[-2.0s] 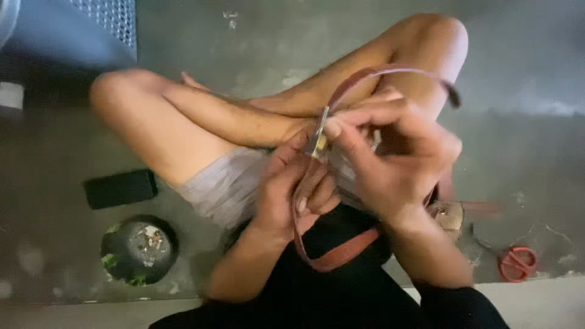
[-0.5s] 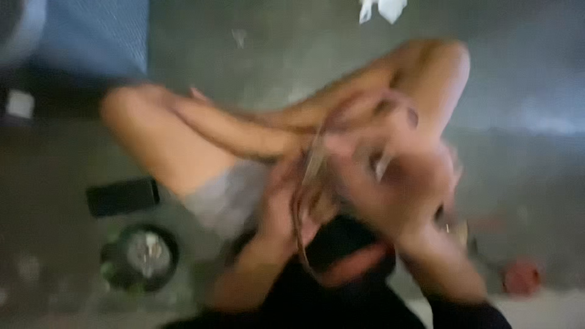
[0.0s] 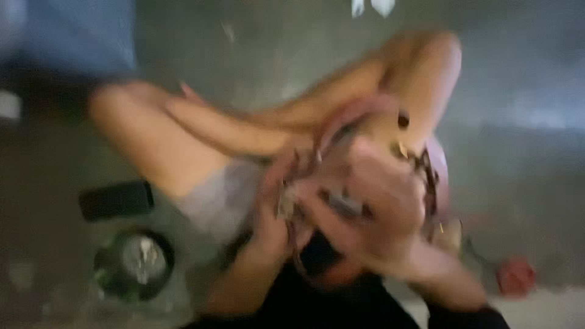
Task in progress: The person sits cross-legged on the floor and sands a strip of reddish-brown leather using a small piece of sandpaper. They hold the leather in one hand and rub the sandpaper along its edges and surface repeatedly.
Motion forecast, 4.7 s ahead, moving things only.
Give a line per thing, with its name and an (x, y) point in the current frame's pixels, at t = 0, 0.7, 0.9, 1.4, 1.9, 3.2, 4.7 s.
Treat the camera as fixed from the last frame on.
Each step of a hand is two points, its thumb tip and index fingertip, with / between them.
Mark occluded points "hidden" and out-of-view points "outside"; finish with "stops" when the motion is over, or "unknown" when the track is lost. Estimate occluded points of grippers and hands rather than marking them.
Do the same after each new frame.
reddish-brown leather strap: (292, 201) (293, 194) (294, 193) (300, 194) (316, 195) (325, 200) (285, 194)
small piece of sandpaper: (287, 199) (376, 114) (362, 140) (349, 188) (336, 185) hidden (294, 232)
left hand: (288, 159)/(312, 160) (298, 156)/(295, 173) (297, 158)/(306, 169) (299, 165)/(312, 164) (311, 168)/(319, 172) (324, 169)/(312, 189) (284, 155)/(293, 154)
right hand: (299, 186)/(306, 190) (400, 110)/(404, 112) (355, 145)/(377, 140) (353, 189)/(374, 165) (329, 186)/(350, 170) (346, 175)/(357, 176) (302, 234)/(310, 220)

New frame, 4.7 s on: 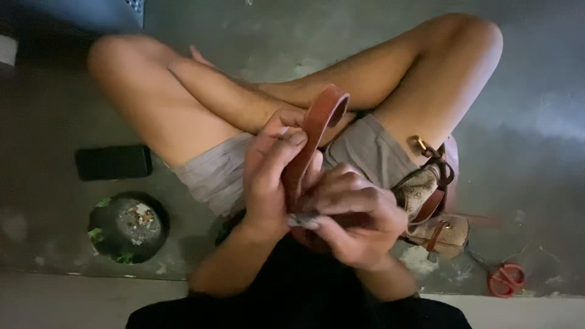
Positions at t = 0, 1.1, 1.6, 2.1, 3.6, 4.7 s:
reddish-brown leather strap: (296, 178) (259, 165) (236, 161) (243, 166) (265, 156) (288, 174)
small piece of sandpaper: (302, 220) (256, 223) (218, 245) (220, 256) (291, 213) (324, 165)
left hand: (298, 135)/(308, 135) (243, 111)/(263, 132) (227, 135)/(253, 107) (241, 142)/(267, 105) (248, 162)/(256, 130) (277, 167)/(306, 139)
right hand: (311, 223)/(320, 209) (257, 233)/(277, 233) (224, 253)/(226, 243) (223, 261)/(235, 257) (297, 218)/(285, 206) (325, 166)/(350, 150)

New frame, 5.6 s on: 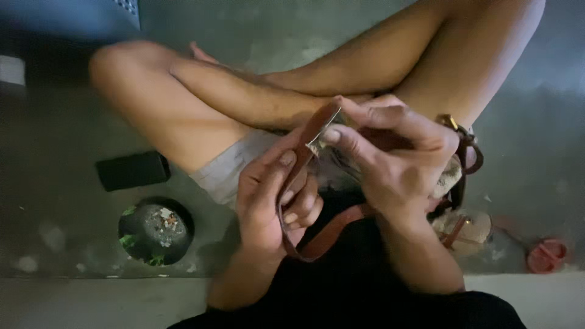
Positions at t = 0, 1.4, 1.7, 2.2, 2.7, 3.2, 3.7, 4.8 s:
reddish-brown leather strap: (292, 178) (299, 183) (298, 193) (298, 195) (292, 193) (297, 194) (301, 193) (300, 182)
small piece of sandpaper: (324, 134) (317, 141) (303, 149) (287, 156) (296, 158) (292, 173) (297, 161) (291, 203)
left hand: (289, 155)/(314, 119) (300, 157)/(326, 140) (300, 166)/(322, 141) (300, 168)/(310, 175) (289, 158)/(307, 131) (297, 168)/(312, 145) (292, 165)/(314, 131) (288, 173)/(320, 167)
right hand: (323, 134)/(347, 103) (323, 124)/(339, 100) (301, 135)/(310, 110) (290, 133)/(266, 129) (296, 141)/(302, 126) (302, 149)/(321, 170) (315, 131)/(344, 162) (294, 197)/(301, 195)

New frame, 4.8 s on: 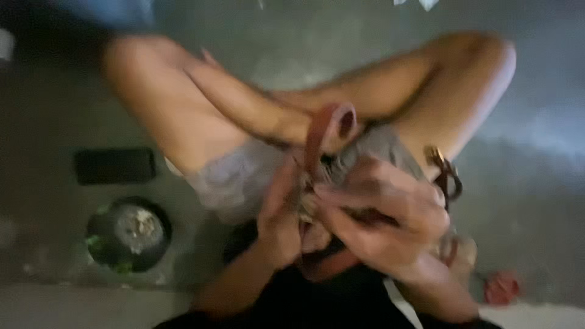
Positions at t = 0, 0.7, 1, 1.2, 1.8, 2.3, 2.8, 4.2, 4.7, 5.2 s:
reddish-brown leather strap: (306, 187) (305, 205) (310, 190) (308, 191) (304, 192) (306, 183) (299, 195) (321, 191) (322, 195) (317, 206)
small piece of sandpaper: (308, 203) (317, 176) (307, 211) (310, 204) (319, 169) (304, 199) (319, 159) (382, 152) (353, 170) (338, 186)
left hand: (297, 178)/(325, 175) (310, 183)/(319, 174) (312, 187)/(329, 183) (303, 189)/(321, 181) (303, 172)/(320, 163) (301, 175)/(317, 183) (303, 166)/(321, 166) (310, 178)/(322, 186) (315, 186)/(337, 168) (314, 183)/(345, 166)
right hand: (311, 198)/(318, 196) (327, 164)/(343, 161) (321, 194)/(337, 210) (339, 183)/(367, 198) (342, 153)/(354, 170) (308, 196)/(320, 192) (344, 147)/(368, 167) (392, 145)/(399, 117) (367, 163)/(378, 151) (354, 168)/(362, 151)

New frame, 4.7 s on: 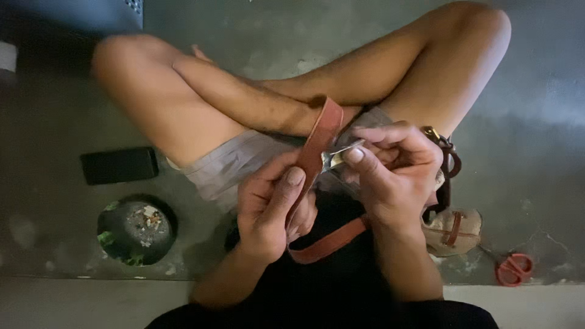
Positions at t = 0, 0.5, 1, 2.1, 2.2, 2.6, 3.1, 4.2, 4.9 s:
reddish-brown leather strap: (304, 183) (300, 194) (310, 191) (308, 187) (312, 182) (316, 183) (308, 181) (311, 190) (320, 200)
small piece of sandpaper: (337, 158) (320, 173) (347, 157) (353, 142) (325, 180) (328, 185) (356, 142) (346, 174) (450, 141)
left hand: (295, 174)/(319, 155) (294, 171)/(327, 154) (309, 175)/(336, 151) (309, 169)/(337, 145) (308, 178)/(335, 154) (314, 179)/(346, 141) (313, 167)/(346, 131) (315, 173)/(308, 195) (322, 195)/(364, 161)
right hand: (351, 150)/(362, 137) (335, 155)/(343, 137) (366, 139)/(372, 128) (374, 121)/(381, 111) (332, 158)/(347, 153) (337, 167)/(353, 154) (377, 121)/(389, 111) (383, 140)/(375, 159) (483, 138)/(486, 126)

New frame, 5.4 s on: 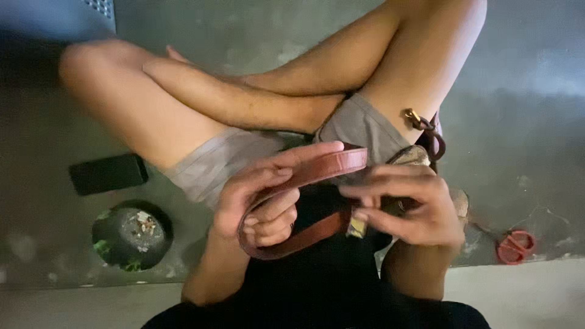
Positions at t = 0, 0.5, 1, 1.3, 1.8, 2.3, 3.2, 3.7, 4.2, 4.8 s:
reddish-brown leather strap: (288, 183) (290, 182) (288, 182) (288, 183) (286, 185) (288, 186) (295, 188) (293, 187) (300, 179) (298, 174)
small piece of sandpaper: (357, 222) (357, 196) (368, 173) (364, 155) (344, 148) (321, 162) (335, 141) (323, 153) (323, 137) (327, 128)
left hand: (286, 178)/(333, 147) (277, 187)/(313, 148) (272, 190)/(309, 148) (273, 191)/(314, 147) (272, 189)/(309, 144) (279, 187)/(313, 139) (288, 192)/(308, 159) (289, 189)/(310, 152) (294, 178)/(310, 161) (291, 178)/(313, 142)
right hand: (353, 215)/(343, 191) (360, 179)/(358, 142) (390, 153)/(383, 147) (389, 136)/(393, 130) (370, 128)/(373, 125) (338, 141)/(343, 137) (358, 109)/(366, 132) (368, 111)/(370, 147) (325, 143)/(334, 145) (336, 145)/(358, 161)

